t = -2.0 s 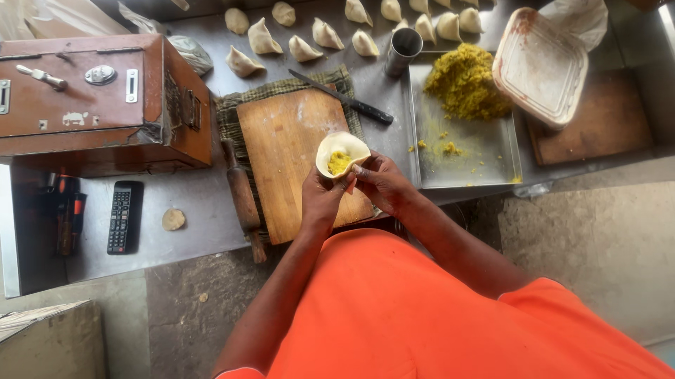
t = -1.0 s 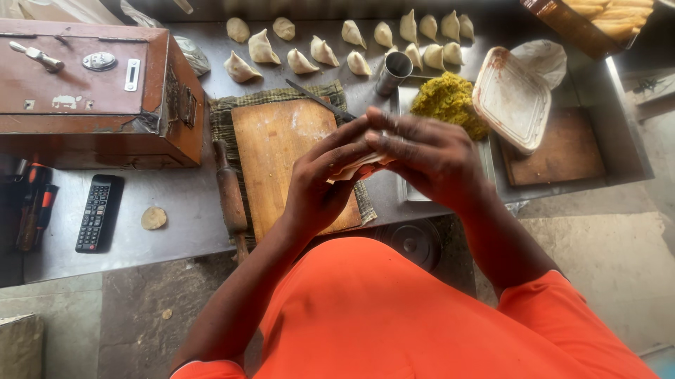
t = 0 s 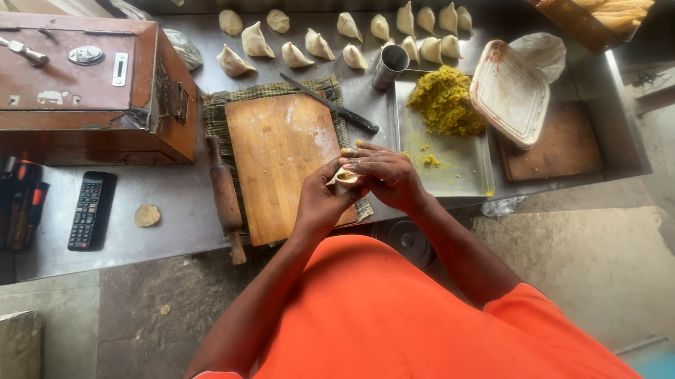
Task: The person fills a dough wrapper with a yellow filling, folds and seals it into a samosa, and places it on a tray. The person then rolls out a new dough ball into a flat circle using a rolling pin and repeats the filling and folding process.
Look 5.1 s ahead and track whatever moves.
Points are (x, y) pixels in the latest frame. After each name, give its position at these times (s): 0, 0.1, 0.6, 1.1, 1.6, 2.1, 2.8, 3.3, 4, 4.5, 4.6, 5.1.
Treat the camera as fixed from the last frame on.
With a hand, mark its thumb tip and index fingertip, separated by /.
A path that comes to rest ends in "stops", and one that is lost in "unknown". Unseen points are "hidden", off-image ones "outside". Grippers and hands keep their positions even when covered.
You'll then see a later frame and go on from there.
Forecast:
filled samosa: (345, 178) (350, 181) (345, 186) (347, 182) (350, 188) (334, 167) (314, 169) (331, 179) (327, 167) (324, 145) (319, 146) (312, 156)
left hand: (366, 190)/(358, 161) (362, 190)/(354, 163) (364, 191)/(354, 173) (360, 195)/(349, 173) (358, 199)/(354, 185) (298, 153)/(329, 144) (256, 157)/(313, 118) (270, 153)/(333, 133) (255, 153)/(300, 120) (296, 158)/(311, 166) (299, 160)/(311, 170) (296, 178)/(311, 183)
right hand: (353, 179)/(344, 165) (355, 191)/(346, 165) (345, 190)/(342, 167) (346, 192)/(342, 164) (368, 182)/(357, 169) (360, 171)/(352, 167) (386, 146)/(353, 71) (355, 185)/(337, 119) (329, 187)/(329, 134) (335, 154)/(327, 128) (330, 153)/(324, 124) (324, 161)/(311, 133)

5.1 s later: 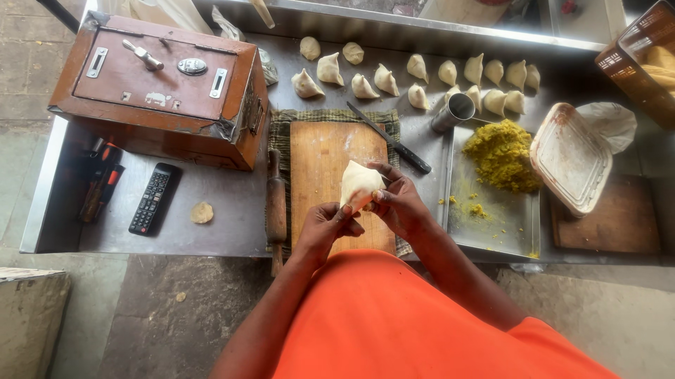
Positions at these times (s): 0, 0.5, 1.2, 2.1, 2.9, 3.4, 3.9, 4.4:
filled samosa: (360, 185) (329, 77) (293, 68) stops
left hand: (347, 205)/(358, 212) (259, 254)/(273, 254) (213, 281)/(222, 286) (249, 199)/(252, 218) unknown
right hand: (378, 195)/(370, 167) (321, 97)/(327, 64) (283, 40)/(287, 19) (460, 219)/(465, 211) (490, 231)/(497, 214) (488, 226)/(488, 214) stops

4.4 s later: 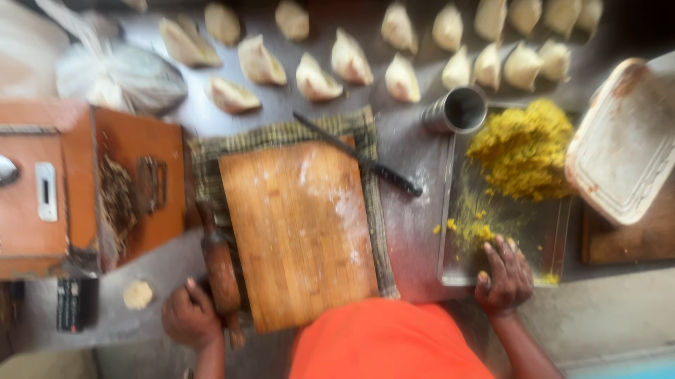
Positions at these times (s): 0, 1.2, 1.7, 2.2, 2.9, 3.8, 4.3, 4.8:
left hand: (189, 281)/(192, 298) (194, 285)/(197, 299) (194, 292)/(195, 308) (195, 300)/(197, 317) (196, 300)/(199, 318) stops
right hand: (486, 269)/(488, 244) (492, 281)/(494, 258) stops

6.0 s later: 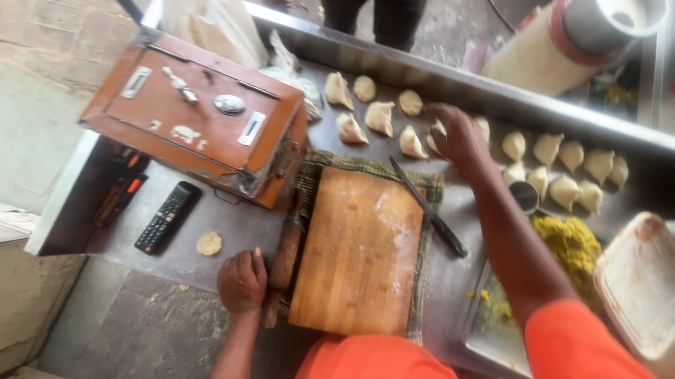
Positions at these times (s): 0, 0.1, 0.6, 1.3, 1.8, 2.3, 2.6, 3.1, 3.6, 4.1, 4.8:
piece of plain dough: (410, 102) (410, 102) (410, 102) (361, 249) (353, 246) (345, 244) (341, 242) (335, 240) (353, 234) stops
wooden rolling pin: (285, 256) (285, 256) (285, 256) (285, 256) (285, 256) (285, 256) (285, 256) (281, 235) (347, 281) (360, 215) (365, 205)
left hand: (257, 248)/(252, 261) (254, 253)/(249, 265) (253, 249)/(249, 262) (256, 241)/(252, 253) (257, 231)/(252, 240) (257, 231)/(252, 241) (258, 233)/(254, 241) (282, 272)/(259, 259) (330, 293)/(315, 271) (347, 184)/(326, 178) (352, 172)/(333, 162)
right hand: (432, 136)/(432, 112) (418, 119)/(411, 92) (409, 109)/(413, 92) (376, 265)/(366, 239) (311, 263)/(322, 209) (299, 270)/(308, 211) (327, 243)/(342, 197) (321, 254)/(334, 216) (363, 280)/(376, 256) (389, 194)/(403, 189) (399, 178)/(417, 172)

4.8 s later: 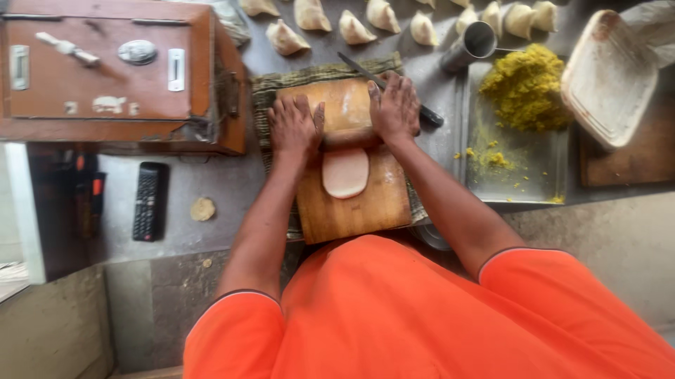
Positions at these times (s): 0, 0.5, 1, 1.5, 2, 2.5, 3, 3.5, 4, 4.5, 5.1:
piece of plain dough: (345, 172) (345, 172) (358, 194) (355, 221) (360, 176) (360, 176) (360, 176) (360, 176) (360, 176) (359, 183) (356, 171)
wooden rolling pin: (349, 138) (368, 231) (382, 257) (384, 259) (374, 247) (362, 191) (364, 185) (357, 165) (353, 186) (373, 242) (368, 238)
left hand: (321, 110)/(298, 108) (349, 232)/(329, 245) (355, 248)/(338, 261) (356, 249)/(344, 260) (345, 230)/(332, 243) (328, 157)/(312, 149) (336, 184)/(320, 183) (331, 138)/(319, 128) (325, 185)/(308, 179) (349, 244)/(326, 257) (345, 244)/(322, 255)
right hand: (371, 95)/(387, 80) (373, 198)/(376, 169) (356, 197)/(353, 186) (366, 231)/(363, 224) (400, 213)/(407, 202) (396, 132)/(409, 110) (388, 178)/(398, 147) (395, 136)/(410, 114) (373, 194)/(394, 154) (359, 155)/(358, 134) (353, 148)/(351, 138)

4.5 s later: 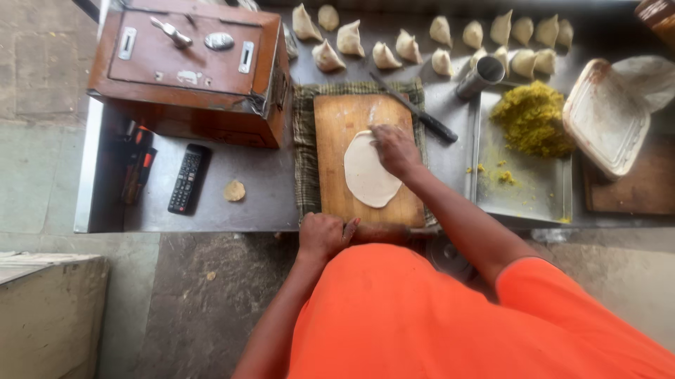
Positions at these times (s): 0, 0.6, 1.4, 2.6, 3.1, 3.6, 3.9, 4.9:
piece of plain dough: (371, 168) (368, 170) (351, 210) (346, 169) (346, 169) (346, 169) (346, 169) (343, 177)
wooden rolling pin: (380, 234) (375, 230) (382, 244) hidden (278, 204) stops
left hand: (359, 220)/(335, 235) (355, 219)/(332, 233) (355, 224)/(336, 235) (365, 173)/(351, 182) (378, 145)/(351, 136) (329, 155)/(319, 157) (317, 163)/(315, 163) (335, 157)/(329, 156)
right hand: (373, 146)/(373, 127) (367, 145)/(366, 137) (363, 190)/(362, 180) unknown

